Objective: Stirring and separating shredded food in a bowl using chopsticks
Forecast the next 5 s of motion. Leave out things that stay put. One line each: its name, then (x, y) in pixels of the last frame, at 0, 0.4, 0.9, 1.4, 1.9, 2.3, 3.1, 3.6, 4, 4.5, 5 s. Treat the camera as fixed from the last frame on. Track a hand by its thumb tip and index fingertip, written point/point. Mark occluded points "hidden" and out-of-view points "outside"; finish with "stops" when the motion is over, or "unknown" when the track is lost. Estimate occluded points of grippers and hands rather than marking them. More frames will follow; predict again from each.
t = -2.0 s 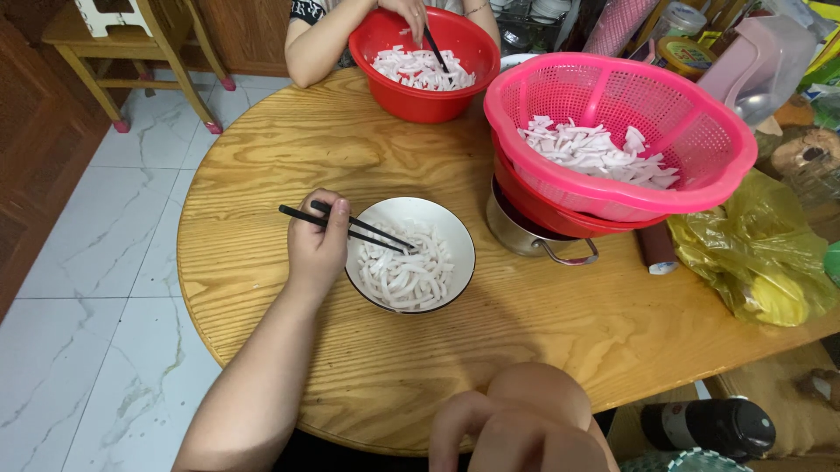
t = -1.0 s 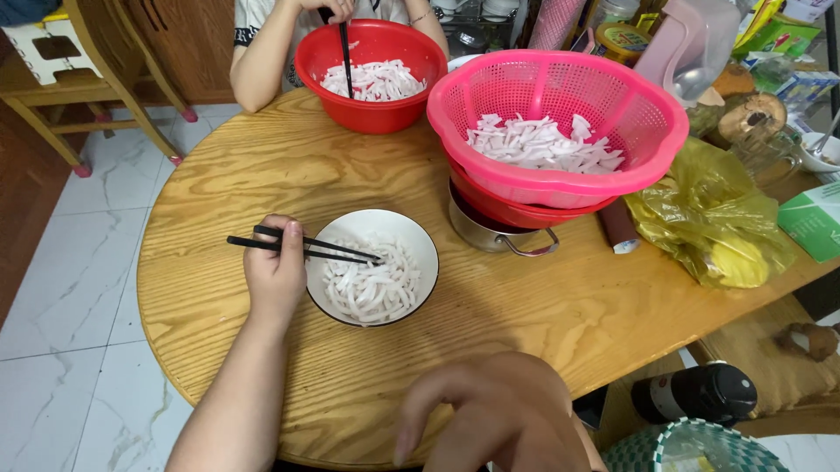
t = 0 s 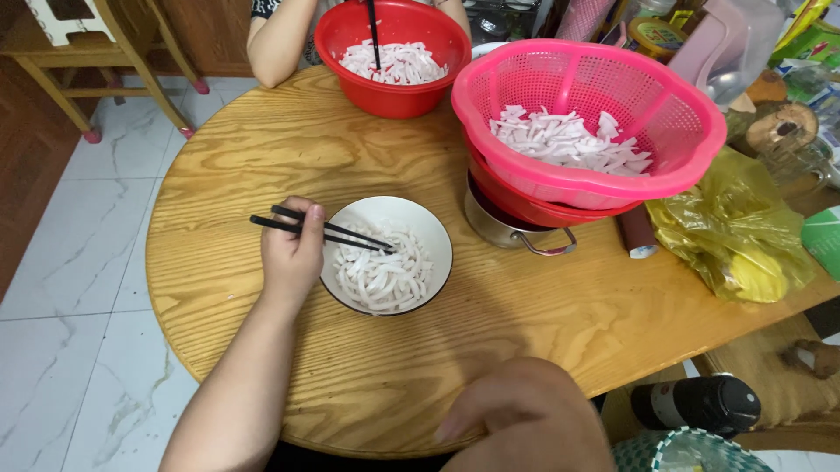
pair of black chopsticks: (325, 231) (329, 242) (335, 234) (334, 215) (285, 202) (321, 196) (310, 215) (327, 203) (351, 297) (371, 266) (350, 245)
white dark-rimmed bowl of shredded food: (386, 256) (386, 256) (387, 251) (387, 250) (402, 225) (404, 225) (403, 225) (401, 233) (405, 251) stops
left hand: (316, 208)/(318, 219) (317, 210)/(322, 220) (319, 189)/(332, 210) (333, 185)/(326, 199) (275, 172)/(273, 189) (307, 166)/(314, 182) (300, 172)/(296, 191) (309, 169)/(316, 184) (374, 296)/(376, 296) (393, 265)/(379, 266) (370, 241)/(361, 235)
right hand: outside (400, 246)/(387, 193) (432, 214)/(430, 189) (427, 221)/(414, 192) (449, 208)/(442, 183) (451, 205)/(442, 183) (452, 204)/(441, 184) (445, 205)/(433, 184) (431, 192)/(416, 196) (434, 201)/(418, 184) (443, 208)/(418, 190)

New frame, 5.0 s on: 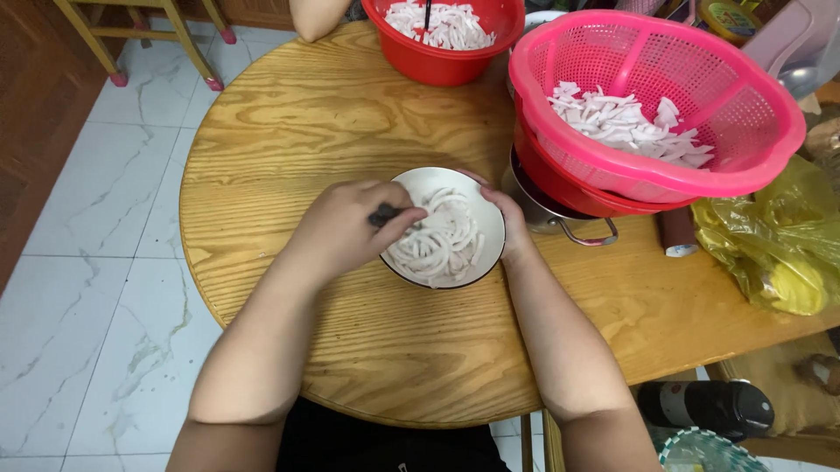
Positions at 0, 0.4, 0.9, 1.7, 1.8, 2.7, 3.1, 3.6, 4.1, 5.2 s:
pair of black chopsticks: (396, 220) (413, 253) (406, 212) (434, 285) (446, 307) (405, 217) (363, 247) (392, 222) (364, 204) (350, 210)
left hand: (418, 218)/(409, 210) (430, 241)/(418, 242) (423, 204)/(418, 204) (459, 290)/(439, 285) (481, 305)/(458, 302) (432, 209)/(410, 215) (386, 233)/(363, 248) (414, 220)/(388, 224) (380, 172)/(358, 189) (363, 175)/(344, 199)

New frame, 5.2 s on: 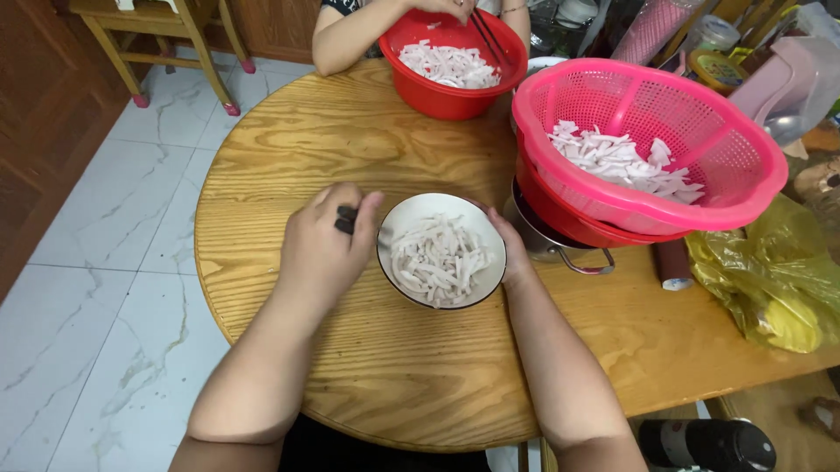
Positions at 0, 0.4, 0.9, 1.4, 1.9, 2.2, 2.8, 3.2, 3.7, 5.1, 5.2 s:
pair of black chopsticks: (362, 229) (401, 232) (413, 264) (427, 242) (417, 307) (443, 295) (364, 214) (380, 211) (404, 236) (427, 278) (419, 267)
left hand: (376, 198)/(357, 219) (395, 187)/(393, 213) (438, 256)/(410, 260) (451, 250)/(423, 252) (447, 329)/(420, 315) (464, 296)/(453, 287) (363, 173)/(347, 197) (353, 164)/(360, 190) (409, 200)/(392, 218) (461, 280)/(430, 278) (446, 270)/(417, 272)

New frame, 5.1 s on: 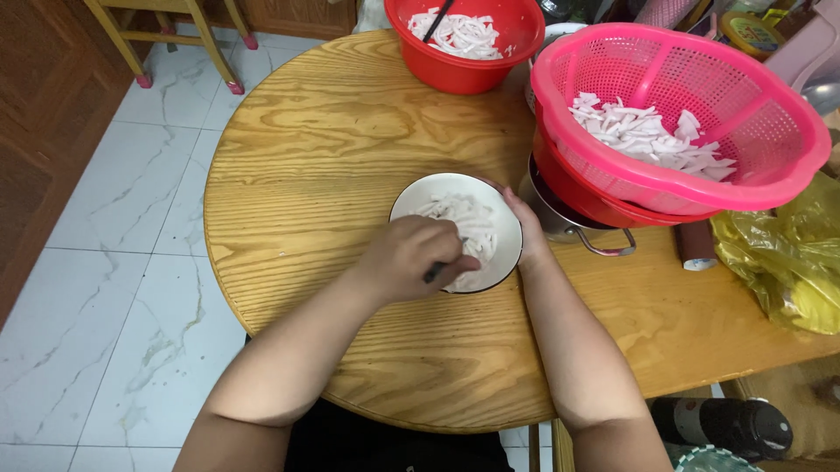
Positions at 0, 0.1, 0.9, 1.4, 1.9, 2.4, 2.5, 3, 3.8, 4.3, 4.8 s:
pair of black chopsticks: (444, 260) (435, 248) (389, 210) (416, 231) (426, 224) (464, 293) (458, 269) (419, 229) (402, 208) (382, 219) (399, 201)
left hand: (479, 262)/(447, 260) (463, 252)/(433, 253) (387, 170)/(374, 196) (451, 229)/(423, 230) (449, 216)/(425, 219) (500, 302)/(466, 294) (487, 276)/(458, 271) (439, 226)/(413, 232) (399, 187)/(384, 207) (394, 195)/(373, 214) (376, 150)/(380, 180)

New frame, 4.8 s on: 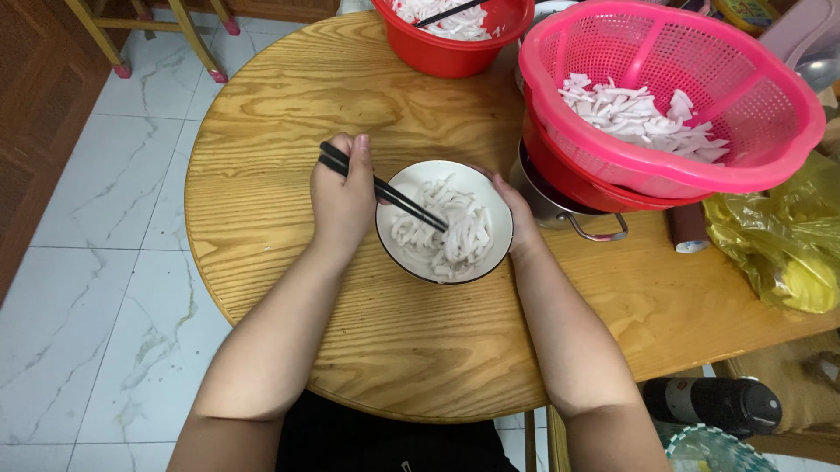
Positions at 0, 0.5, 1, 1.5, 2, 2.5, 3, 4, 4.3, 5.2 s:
pair of black chopsticks: (383, 190) (442, 286) (412, 225) (379, 182) (348, 208) (390, 202) (413, 220) (428, 228) (398, 255) (418, 219)
left hand: (357, 137)/(363, 168) (475, 297)/(449, 293) (446, 236)/(413, 233) (384, 177)/(379, 172) (348, 171)/(350, 196) (397, 184)/(380, 197) (426, 216)/(410, 217) (447, 228)/(433, 228) (413, 241)/(394, 252) (436, 213)/(421, 216)

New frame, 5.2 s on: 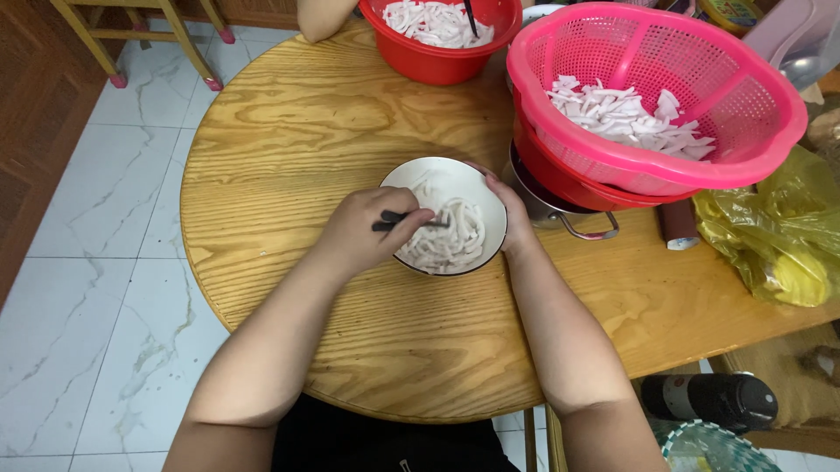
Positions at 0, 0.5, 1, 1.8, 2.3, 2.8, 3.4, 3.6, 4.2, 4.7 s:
pair of black chopsticks: (409, 222) (422, 260) (398, 219) (355, 197) (375, 196) (364, 199) (367, 185) (386, 238) (418, 238) (405, 239)
left hand: (427, 215)/(413, 218) (443, 261)/(429, 258) (423, 224)/(398, 229) (353, 159)/(345, 177) (343, 162)/(349, 186) (360, 155)/(363, 178) (342, 146)/(345, 168) (373, 235)/(376, 240) (440, 245)/(413, 251) (420, 234)/(399, 243)

